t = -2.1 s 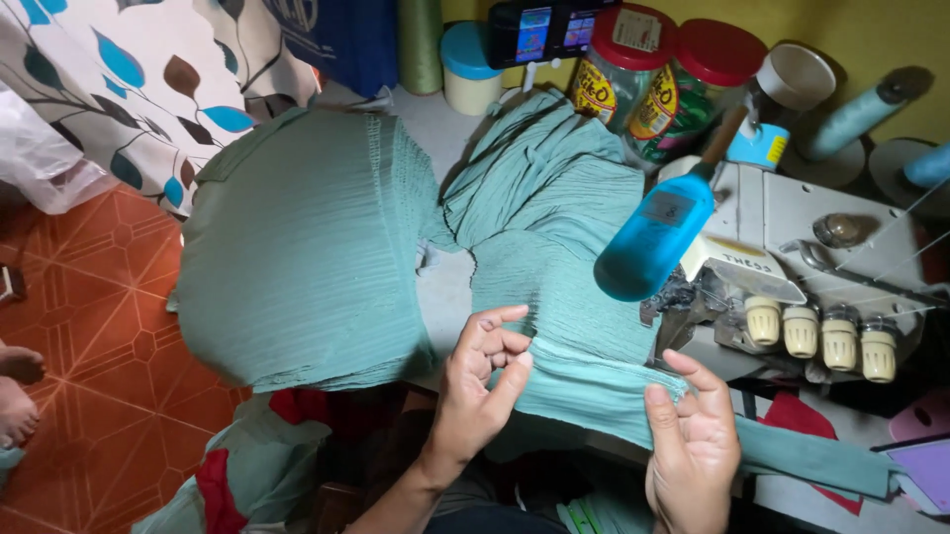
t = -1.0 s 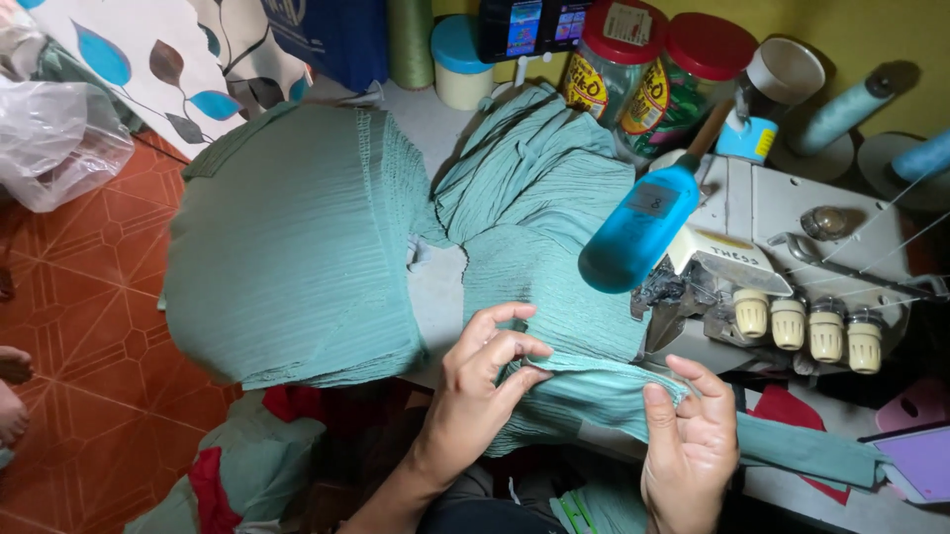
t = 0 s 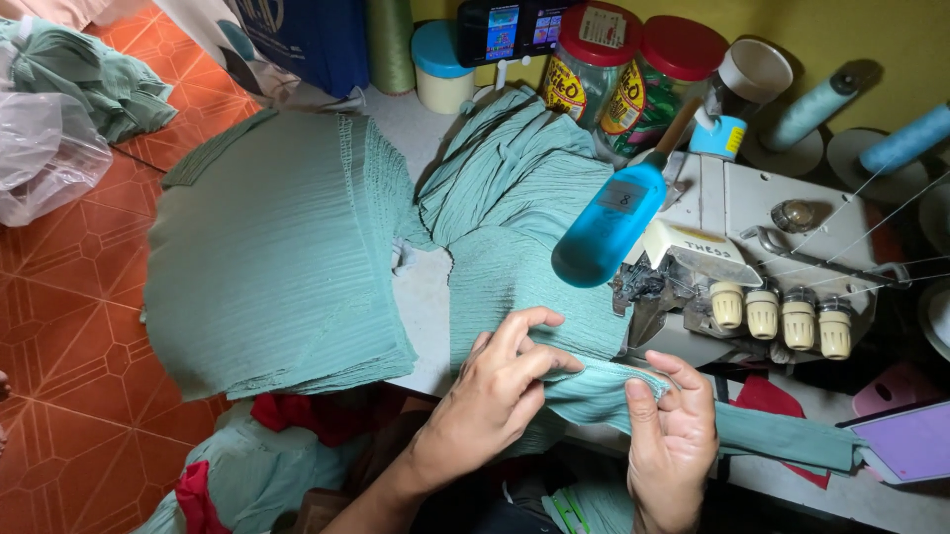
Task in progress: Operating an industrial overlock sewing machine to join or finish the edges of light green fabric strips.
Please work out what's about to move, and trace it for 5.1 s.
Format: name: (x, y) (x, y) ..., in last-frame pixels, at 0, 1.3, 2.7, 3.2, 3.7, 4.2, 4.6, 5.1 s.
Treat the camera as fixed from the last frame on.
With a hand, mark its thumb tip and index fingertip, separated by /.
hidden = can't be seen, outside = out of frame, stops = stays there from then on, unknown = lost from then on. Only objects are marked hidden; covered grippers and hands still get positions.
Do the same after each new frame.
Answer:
light green fabric strip: (594, 395) (564, 333) (611, 333) (610, 337) (615, 337) (611, 334) stops
left hand: (527, 386)/(572, 368) (523, 299)/(535, 300) (606, 322)/(620, 306) (597, 316)/(605, 322) (588, 309)/(602, 324) (594, 318)/(606, 317) (590, 314)/(613, 294) (587, 311)/(590, 320)
right hand: (636, 383)/(655, 357) (613, 329)/(617, 319) (628, 337)/(628, 321) (625, 335)/(631, 319) (655, 347)/(630, 323) (649, 345)/(623, 325) (632, 331)/(631, 318) (631, 333)/(637, 315)

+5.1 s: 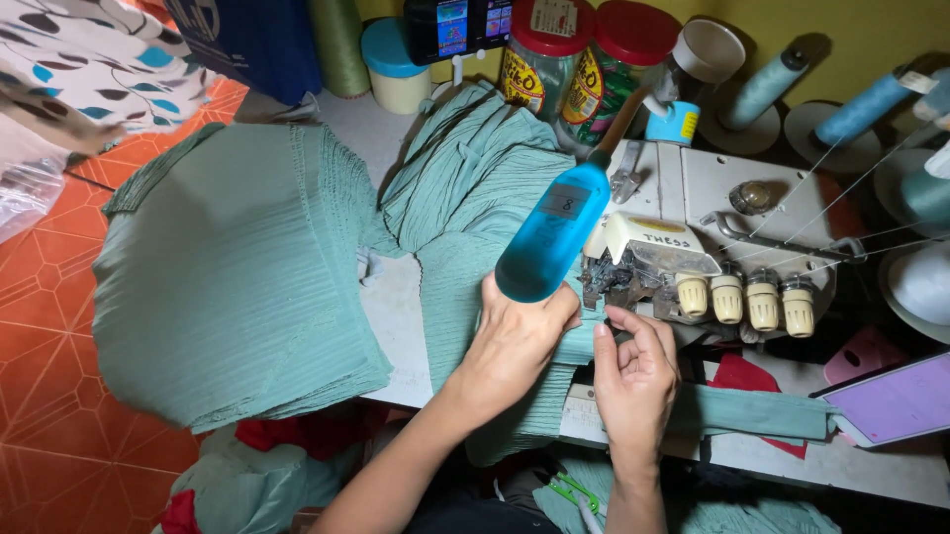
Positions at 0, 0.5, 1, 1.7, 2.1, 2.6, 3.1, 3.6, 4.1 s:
light green fabric strip: (579, 338) (588, 329) (586, 357) (576, 357) (568, 361) (572, 355) (550, 366) (597, 375) (639, 356)
left hand: (558, 313)/(561, 322) (576, 328)/(583, 314) (568, 355)/(578, 326) (557, 363)/(549, 366) (547, 363)/(553, 366) (545, 358)/(558, 354) (521, 386)/(526, 342) (526, 427)/(534, 401) (514, 493)/(517, 480)
right hand: (605, 329)/(610, 311) (613, 344)/(631, 327) (623, 364)/(597, 334) (580, 366)/(572, 333) (578, 358)/(568, 345) (577, 363)/(568, 337) (601, 339)/(590, 332) (643, 368)/(628, 364) (685, 343)/(666, 335)

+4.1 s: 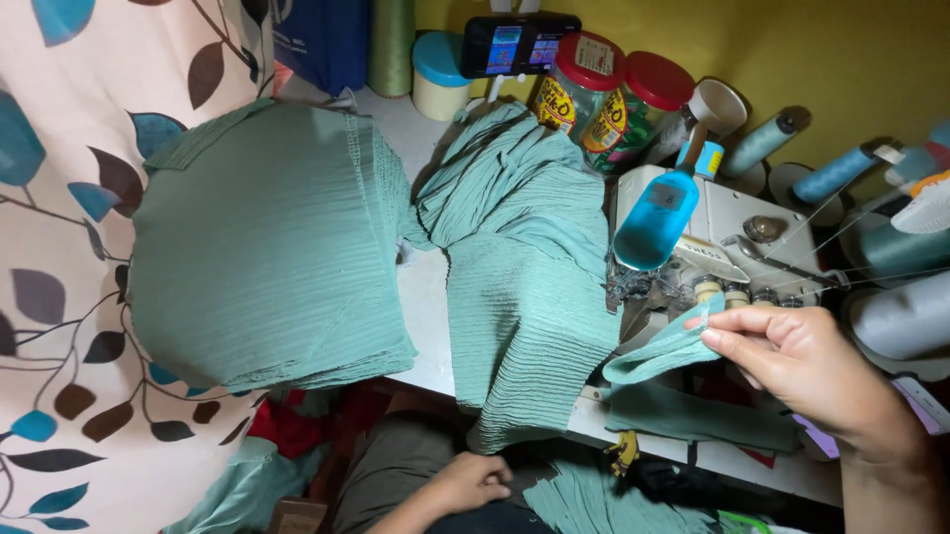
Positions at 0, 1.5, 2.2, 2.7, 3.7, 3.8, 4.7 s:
left hand: (511, 486)/(513, 474) (588, 509)/(572, 507) (683, 385)/(656, 312) (671, 392)/(687, 388) (623, 383)/(659, 353) (636, 392)/(668, 368) (624, 396)/(650, 348)
right hand: (707, 338)/(687, 332) (699, 351)/(677, 345) (694, 360)/(672, 352) (692, 361)/(674, 354) (688, 357)/(669, 351) (688, 359)/(671, 355) (684, 361)/(665, 351)

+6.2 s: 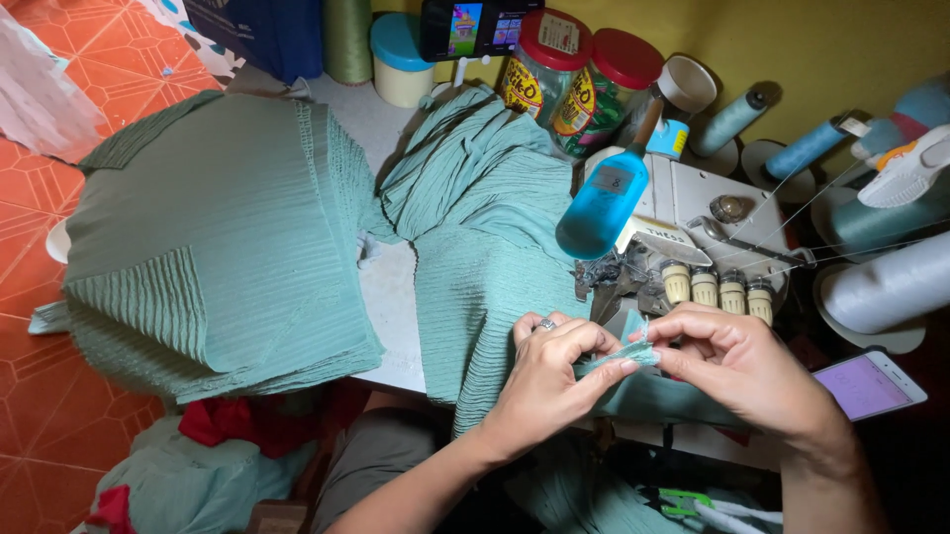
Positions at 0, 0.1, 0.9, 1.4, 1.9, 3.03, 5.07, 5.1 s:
light green fabric strip: (626, 350) (627, 350) (633, 350) (631, 338) (624, 339) (624, 347) (605, 347) (614, 354)
left hand: (633, 366)/(617, 363) (633, 369)/(615, 363) (620, 355)/(615, 353) (621, 342)/(616, 339) (631, 350)/(614, 340) (637, 359)/(611, 342) (551, 361)/(557, 355) (557, 362)/(560, 356)
right hand: (653, 356)/(635, 346) (654, 355)/(637, 345) (652, 352)/(644, 352) (648, 351)/(643, 350) (644, 350)/(637, 347) (641, 352)/(634, 352) (675, 337)/(670, 325) (681, 351)/(676, 344)

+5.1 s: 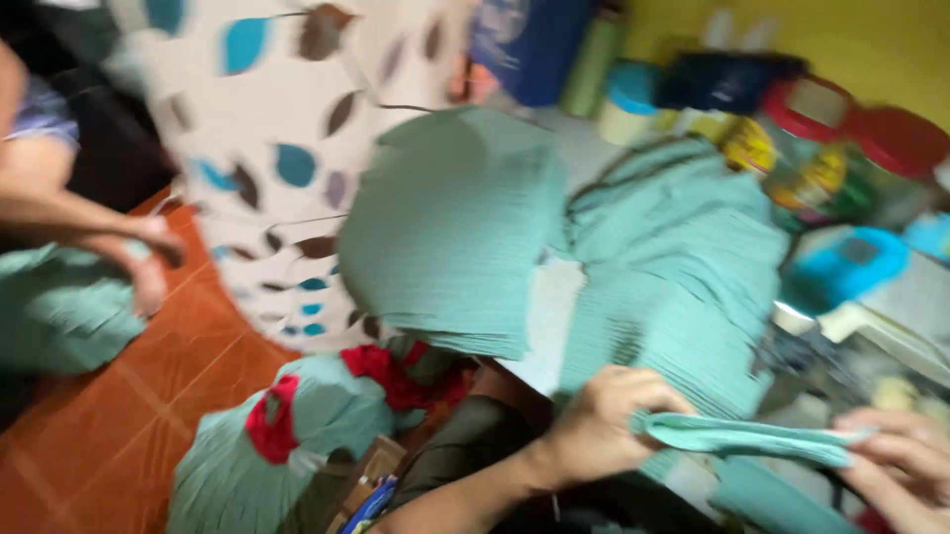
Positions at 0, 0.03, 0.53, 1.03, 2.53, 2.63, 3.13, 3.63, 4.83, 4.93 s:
light green fabric strip: (745, 439) (754, 451) (817, 529) outside (717, 424) (683, 415) (670, 368) (717, 405) (701, 386) (705, 385)
crinkled green fabric panel: (661, 334) (661, 334) (661, 334) (661, 334) (661, 334) (661, 334) (661, 334) (661, 334) (646, 404) (647, 405)
left hand: (679, 427)/(689, 424) (687, 431)/(693, 426) outside unknown
right hand: (842, 466)/(838, 449) (845, 484)/(840, 473) outside/(870, 525) outside (671, 483)/(667, 450) (658, 477)/(639, 439) (671, 433)/(654, 424) (714, 412)/(710, 401) (662, 422)/(664, 400) (670, 419)/(669, 397)

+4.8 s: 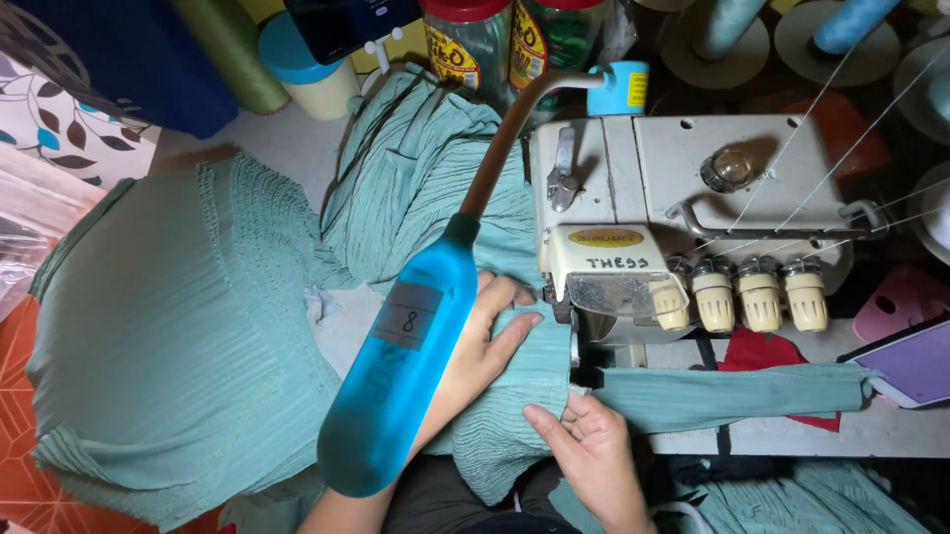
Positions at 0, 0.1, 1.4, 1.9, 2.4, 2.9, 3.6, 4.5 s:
light green fabric strip: (537, 363) (539, 363) (545, 390) (561, 393) (549, 368) hidden hidden hidden
crinkled green fabric panel: (497, 415) (498, 418) (504, 441) (534, 439) (543, 383) (472, 279) (501, 321) (501, 321)
left hand: (536, 316)/(524, 307) (536, 308)/(521, 305) (523, 347)/(537, 338) (529, 359)/(555, 331) (504, 269)/(507, 227) (500, 188)/(498, 150) (531, 409)/(510, 412) (667, 435)/(658, 434)
right hand: (528, 413)/(525, 382) (532, 408)/(526, 379) (539, 417)/(536, 393) (548, 424)/(562, 383) (543, 420)/(553, 386) (546, 380)/(554, 347) (754, 394)/(755, 386) (742, 415)/(740, 403)

